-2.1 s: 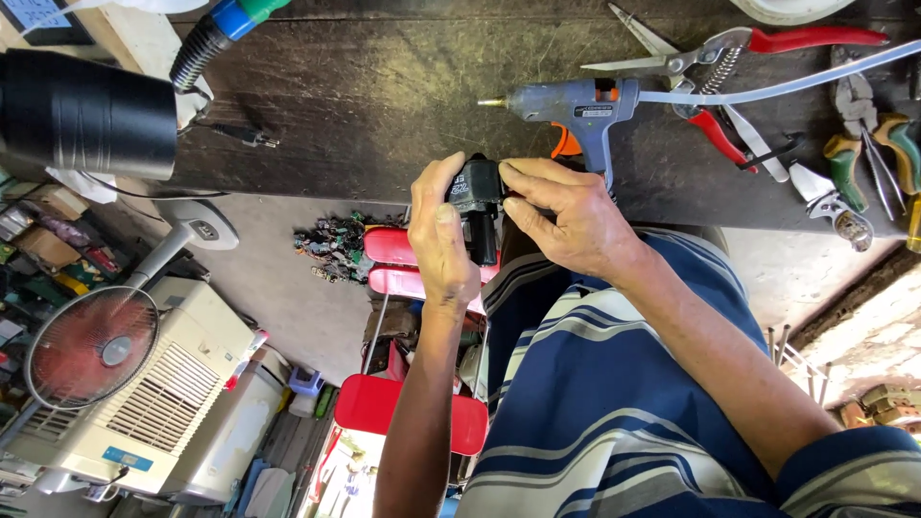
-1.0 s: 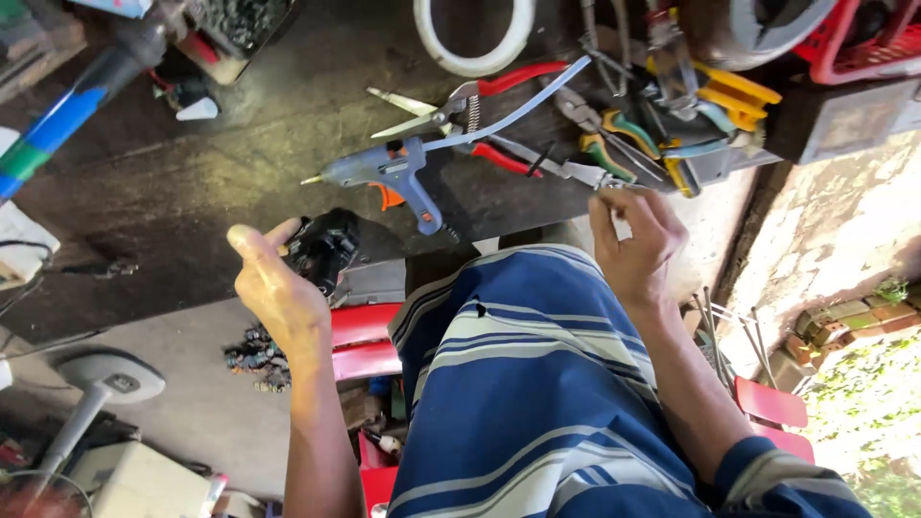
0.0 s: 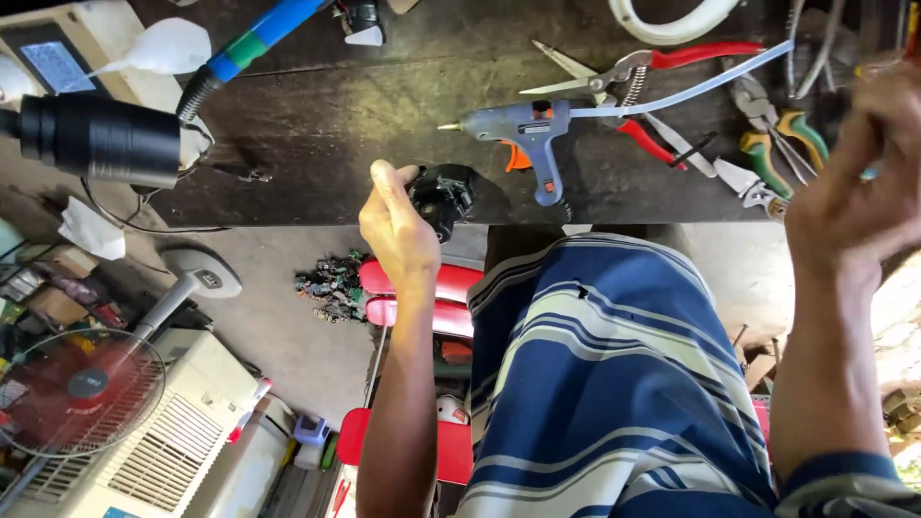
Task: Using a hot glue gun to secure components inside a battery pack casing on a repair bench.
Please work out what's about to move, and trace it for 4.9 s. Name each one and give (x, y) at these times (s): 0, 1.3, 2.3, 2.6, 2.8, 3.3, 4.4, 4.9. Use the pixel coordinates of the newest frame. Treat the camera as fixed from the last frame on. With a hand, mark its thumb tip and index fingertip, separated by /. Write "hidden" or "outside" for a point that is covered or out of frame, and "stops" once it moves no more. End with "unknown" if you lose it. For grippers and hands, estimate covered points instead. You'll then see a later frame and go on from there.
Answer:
black-handled screwdriver: hidden (460, 183) (461, 184) (464, 189) (468, 185) (466, 187) (608, 257) (505, 251)
right hand: (866, 100)/(840, 111) (492, 200)/(474, 187) (488, 195)/(470, 175) (478, 192)/(465, 182) (476, 188)/(476, 174) (477, 191)/(489, 196) (594, 295)/(609, 256) (507, 269)/(515, 239)

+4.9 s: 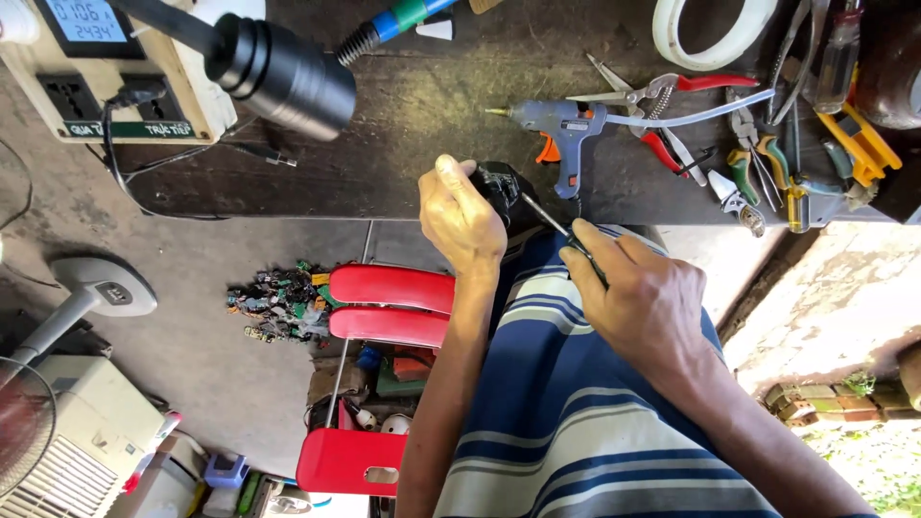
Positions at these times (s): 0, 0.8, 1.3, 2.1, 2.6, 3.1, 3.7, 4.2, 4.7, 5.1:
black-handled screwdriver: (567, 236) (538, 209) (531, 213) (525, 203) (524, 200) (525, 207) (633, 237) (579, 250) (550, 237) (538, 237)
right hand: (569, 252)/(576, 225) (554, 238)/(540, 213) (544, 245)/(532, 221) (536, 213)/(537, 227) (534, 210)/(535, 225) (538, 219)/(536, 215) (625, 242)/(636, 223) (592, 264)/(589, 252) (561, 266)/(549, 246) (552, 266)/(537, 248)

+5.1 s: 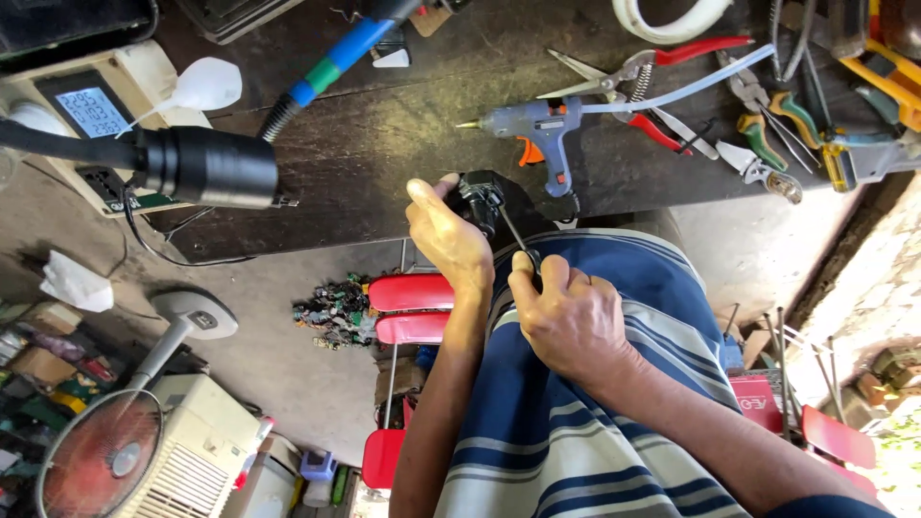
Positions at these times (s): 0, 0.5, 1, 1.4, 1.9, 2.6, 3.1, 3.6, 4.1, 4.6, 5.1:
black battery pack: (479, 201) (477, 206) (472, 202) (471, 203) (463, 229) (523, 269) (536, 291) (520, 286) (515, 284) (492, 259) (480, 256)
black-handled screwdriver: (525, 250) (524, 244) (511, 227) (511, 229) (661, 238) (681, 189) (694, 159) stops
left hand: (412, 187)/(457, 176) (415, 191)/(460, 182) (418, 188)/(457, 179) (421, 189)/(459, 182) (395, 199)/(453, 184) (440, 226)/(528, 241) (450, 233)/(541, 246) (454, 224)/(529, 255) (451, 221)/(522, 251) (496, 298)/(488, 225) (471, 276)/(464, 219)
right hand: (540, 279)/(526, 262) (538, 269)/(529, 256) (524, 255)/(515, 237) (527, 258)/(515, 240) (642, 228)/(648, 202) (665, 193)/(688, 174) (544, 316)/(555, 255) (513, 320)/(540, 257) (505, 309)/(533, 253) (516, 296)/(518, 217) (503, 251)/(501, 195)

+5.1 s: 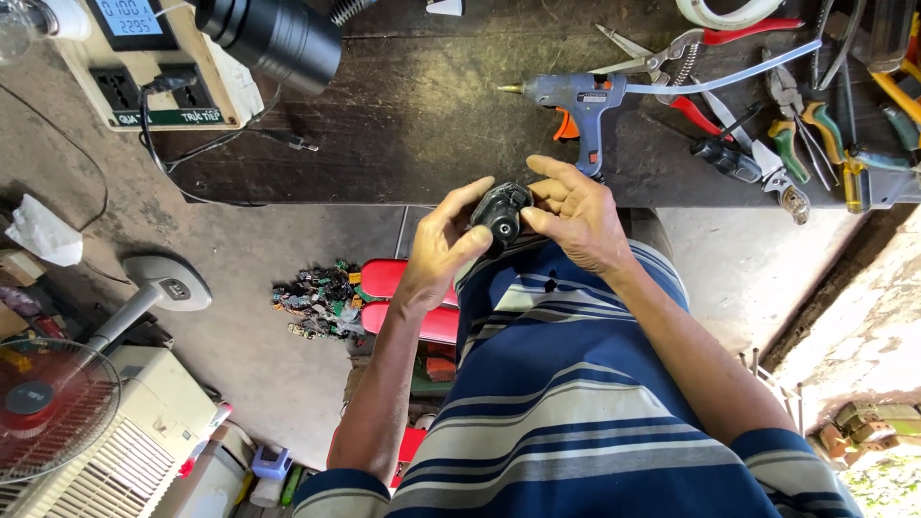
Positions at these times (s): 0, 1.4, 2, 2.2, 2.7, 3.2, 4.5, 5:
black battery pack: (501, 216) (512, 222) (513, 213) (509, 221) (514, 226) (490, 202) (458, 185) (463, 176)
blue hot glue gun: (583, 98) (583, 98) (583, 98) (583, 98) (583, 98) (583, 98) (575, 180) (556, 201)
left hand: (492, 230)/(490, 175) (528, 257)/(485, 176) (536, 263)/(484, 171) (531, 273)/(478, 168) (540, 271)/(494, 180) (488, 233)/(472, 170) (447, 199)/(450, 151) (454, 178)/(454, 149)
right hand: (523, 215)/(529, 159) (540, 229)/(519, 187) (528, 229)/(525, 177) (556, 264)/(525, 178) (548, 283)/(521, 198) (505, 260)/(519, 184) (575, 204)/(582, 200) (557, 223)/(571, 200)

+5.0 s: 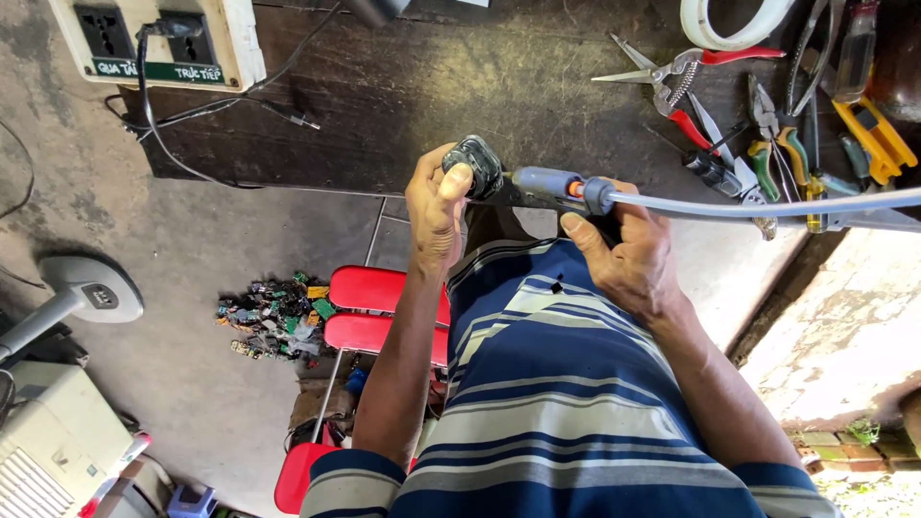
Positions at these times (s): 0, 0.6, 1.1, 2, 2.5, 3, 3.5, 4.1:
blue hot glue gun: (573, 191) (563, 181) (561, 181) (559, 179) (561, 177) (566, 172) stops
right hand: (569, 216)/(584, 195) (560, 206)/(575, 180) (557, 206)/(574, 179) (557, 207)/(575, 177) (558, 204)/(576, 174) (561, 201)/(578, 170) (560, 202)/(579, 175) (567, 208)/(582, 181)

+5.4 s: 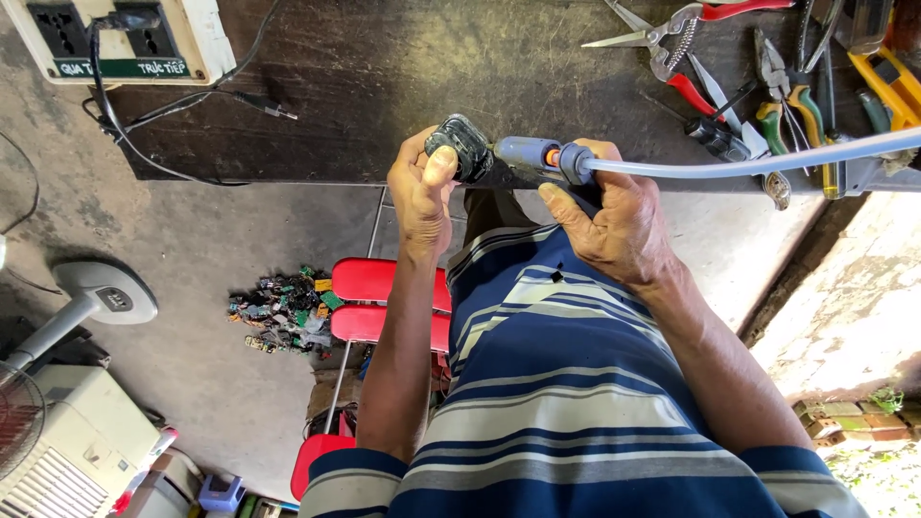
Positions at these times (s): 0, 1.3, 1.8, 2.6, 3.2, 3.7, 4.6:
black battery pack: (460, 148) (459, 146) (443, 149) (431, 137) (440, 129) (442, 139) (429, 163)
blue hot glue gun: (548, 158) (571, 138) (583, 146) (582, 119) stops
left hand: (454, 150)/(445, 127) (452, 149)/(444, 126) (427, 157)/(421, 126) (432, 145)/(400, 112) (416, 130)/(406, 83) (396, 172)/(400, 106) (459, 225)/(463, 226)
right hand: (548, 188)/(568, 156) (571, 161)/(573, 140) (600, 158)/(581, 153) (605, 170)/(615, 148) (652, 278)/(647, 267) (573, 240)/(567, 233) (489, 243)/(491, 235)

